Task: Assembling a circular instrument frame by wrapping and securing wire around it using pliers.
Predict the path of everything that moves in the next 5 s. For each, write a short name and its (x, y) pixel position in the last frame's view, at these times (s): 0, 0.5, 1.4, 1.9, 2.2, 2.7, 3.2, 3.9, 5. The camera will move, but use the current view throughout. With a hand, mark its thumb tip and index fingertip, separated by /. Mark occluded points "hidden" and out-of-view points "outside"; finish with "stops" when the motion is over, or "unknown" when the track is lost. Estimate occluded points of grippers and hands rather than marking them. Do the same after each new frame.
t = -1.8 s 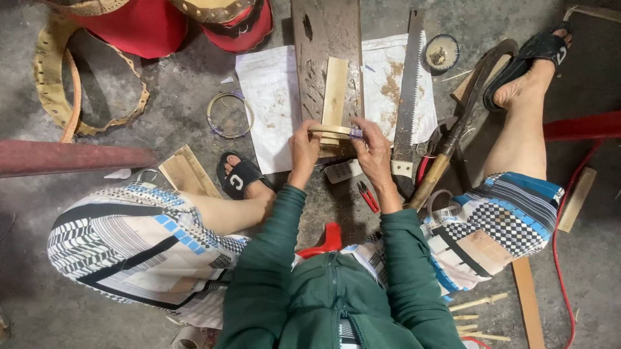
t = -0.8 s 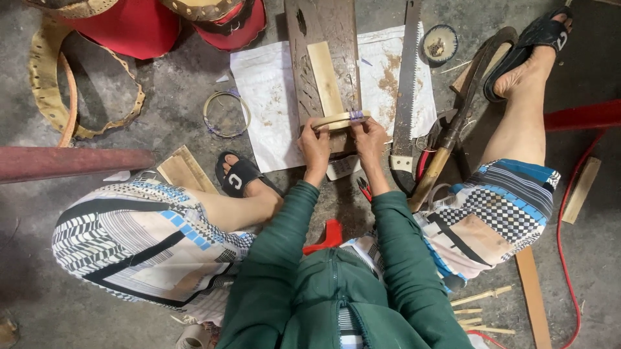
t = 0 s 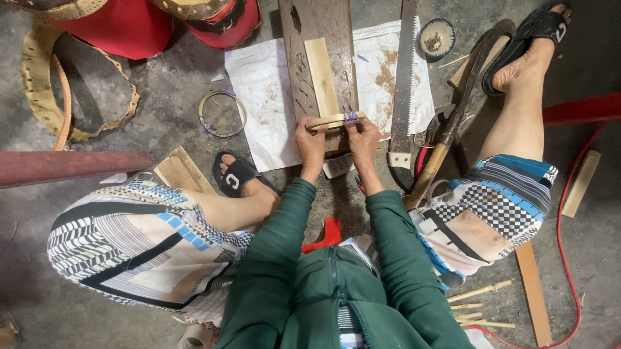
bamboo ring with purple binding: (336, 120) (336, 121) (332, 122) (331, 122) (330, 120) (327, 130) (333, 129) (334, 123) (331, 115)
flat pale bamboo slat: (322, 81) (322, 81) (324, 80) (324, 81) (323, 79) (321, 86) (329, 78) (329, 68) (324, 63)
right hand: (346, 123)/(345, 125) (346, 122)/(345, 123) (342, 122)/(339, 116) (343, 123)/(341, 125) (343, 124)/(341, 127) (414, 102)/(413, 95) (440, 47)/(439, 43) (441, 32)/(442, 37) (434, 55)/(438, 48)

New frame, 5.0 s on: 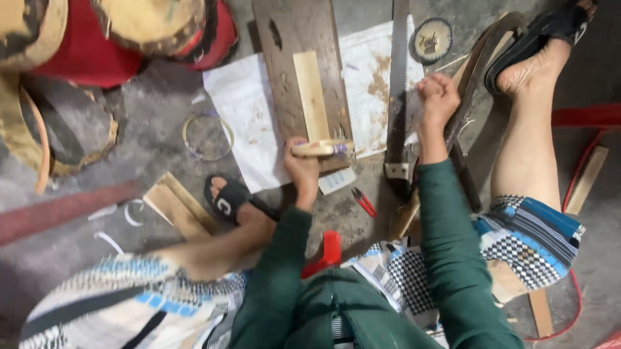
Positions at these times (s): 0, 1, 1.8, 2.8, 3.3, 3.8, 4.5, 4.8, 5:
bamboo ring with purple binding: (322, 148) (328, 155) (330, 154) (331, 163) (327, 160) (327, 153) stops
flat pale bamboo slat: (311, 99) (317, 116) (318, 113) (316, 118) (316, 115) stops
left hand: (315, 142)/(305, 141) (315, 156)/(311, 157) (314, 156)/(310, 158) (312, 179)/(301, 175) (307, 166)/(298, 169) (324, 162)/(321, 162) (321, 160)/(320, 170) stops
right hand: (427, 80)/(432, 73) (336, 158)/(337, 162) (335, 156)/(337, 159) (327, 156)/(328, 158) (331, 159)/(328, 159) (331, 157)/(335, 167) (329, 160)/(333, 171) (328, 162)/(332, 176) (329, 162)/(334, 176)

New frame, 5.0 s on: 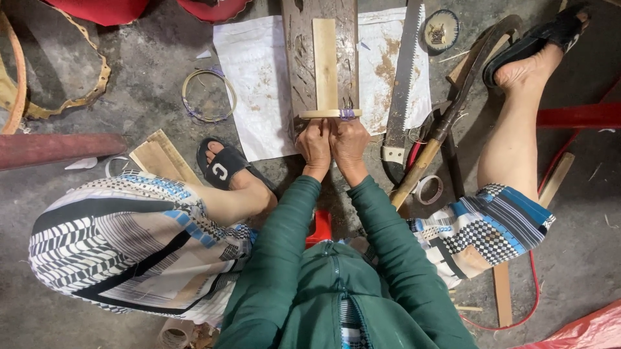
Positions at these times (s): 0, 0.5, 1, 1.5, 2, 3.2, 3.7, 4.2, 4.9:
hooked sickle with wooden handle: (445, 118) (445, 118) (445, 118) (445, 118) (447, 122) (373, 121) stops
red-handled pliers: (416, 144) (416, 144) (416, 144) (416, 144) (416, 144) (431, 140) (440, 138) (350, 152) (345, 131)
left hand: (324, 118)/(322, 131) (324, 121)/(322, 132) (324, 119)/(322, 128) (322, 120)/(322, 128) (324, 121)/(325, 117) (322, 123)/(325, 116) (324, 120)/(326, 115) (325, 117)/(325, 130) (326, 118)/(323, 121)
right hand: (334, 121)/(337, 136) (337, 127)/(333, 122) (336, 128)/(329, 123) (337, 132)/(329, 125) (417, 144)/(453, 140) (410, 146)/(426, 141) (422, 149)/(439, 148) (349, 170)/(358, 151) (341, 150)/(355, 129)

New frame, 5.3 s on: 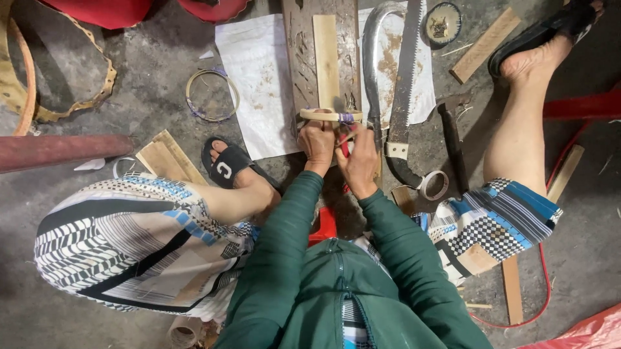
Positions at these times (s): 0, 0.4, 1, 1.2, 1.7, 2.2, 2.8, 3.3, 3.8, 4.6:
bamboo ring with purple binding: (331, 115) (331, 119) (332, 115) (336, 107) (331, 110) (331, 114) (324, 128) (337, 121) (344, 121) (362, 90)
flat pale bamboo slat: (326, 64) (327, 65) (327, 64) (326, 63) (327, 63) (327, 62) (329, 60) (335, 65) (331, 66) (339, 66)
red-handled pliers: (343, 131) (341, 133) (343, 129) (344, 128) (349, 125) (343, 137) (343, 124) (360, 120) (367, 118) (416, 116)
left hand: (326, 114)/(324, 121) (328, 118)/(328, 116) (327, 119)/(324, 123) (329, 115)/(325, 116) (324, 116)/(325, 132) (327, 115)/(325, 123) (333, 129)/(334, 131) (323, 116)/(317, 103) (333, 119)/(327, 108) (345, 101)/(343, 106)
right hand: (340, 148)/(354, 126) (339, 148)/(353, 129) (339, 147)/(353, 128) (340, 146)/(352, 125) (349, 141)/(362, 117) (339, 146)/(351, 131) (337, 143)/(349, 124) (349, 141)/(356, 135) (350, 132)/(353, 134) (371, 120)/(383, 111)

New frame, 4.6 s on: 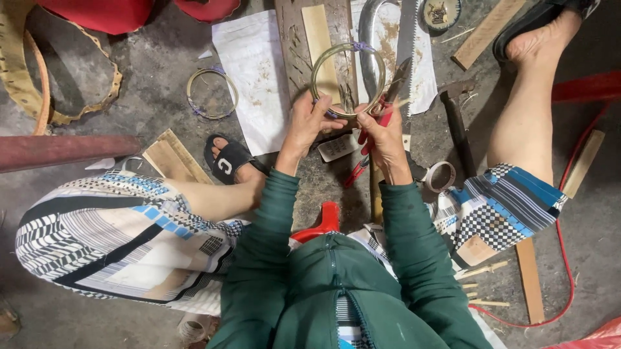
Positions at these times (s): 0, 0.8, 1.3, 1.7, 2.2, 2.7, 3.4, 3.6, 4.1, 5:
bamboo ring with purple binding: (347, 80) (344, 83) (332, 88) (334, 101) stops
red-handled pliers: (386, 105) (372, 100) (363, 130) (330, 122) (308, 124) (314, 117) (295, 119) (301, 125) (303, 125) (314, 127)
left hand: (328, 92)/(329, 98) (329, 105)/(326, 103) (315, 101)/(306, 94) (313, 106)/(307, 100) (311, 109)/(310, 105) stops
right hand: (358, 111)/(373, 102) (351, 106)/(390, 87) (361, 148)/(371, 129) (348, 141)/(357, 117) (339, 139)/(349, 124) (346, 127)/(355, 121) (330, 127)/(349, 120) (330, 132)/(350, 125) (331, 131)/(351, 128) (335, 133)/(355, 132)

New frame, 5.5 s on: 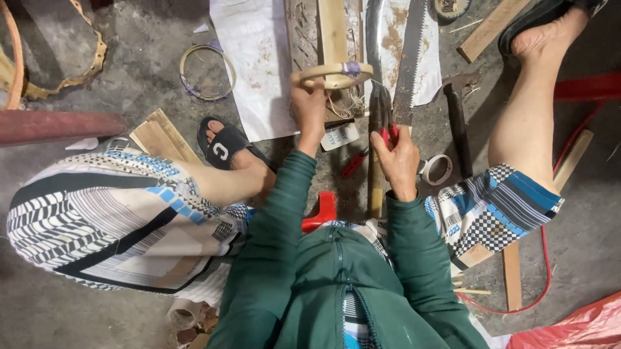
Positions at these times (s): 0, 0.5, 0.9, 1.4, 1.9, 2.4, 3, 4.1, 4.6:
bamboo ring with purple binding: (335, 76) (312, 37) (322, 25) (354, 43) (359, 105) (380, 108) (393, 108) (406, 123) (387, 52)
flat pale bamboo slat: (333, 35) (333, 42) (334, 97) (375, 70) (407, 28) (397, 35) (409, 34) (343, 102) (335, 90)
red-handled pliers: (385, 123) (363, 100) (376, 120) stops
left hand: (318, 80)/(311, 75) (313, 65)/(310, 64) (324, 65)/(318, 61) (349, 80)/(343, 73) (359, 86)/(353, 79) (303, 121)/(296, 89) (128, 87)/(120, 85) (281, 62)/(289, 29) (325, 89)/(325, 86)
right hand: (375, 136)/(390, 138) (361, 106)/(365, 101) (372, 91)/(368, 92) (406, 88)/(367, 90) (379, 122)/(385, 63) (380, 97)/(386, 73) (390, 95)/(405, 67) (393, 97)/(396, 97) (394, 78)/(383, 73)

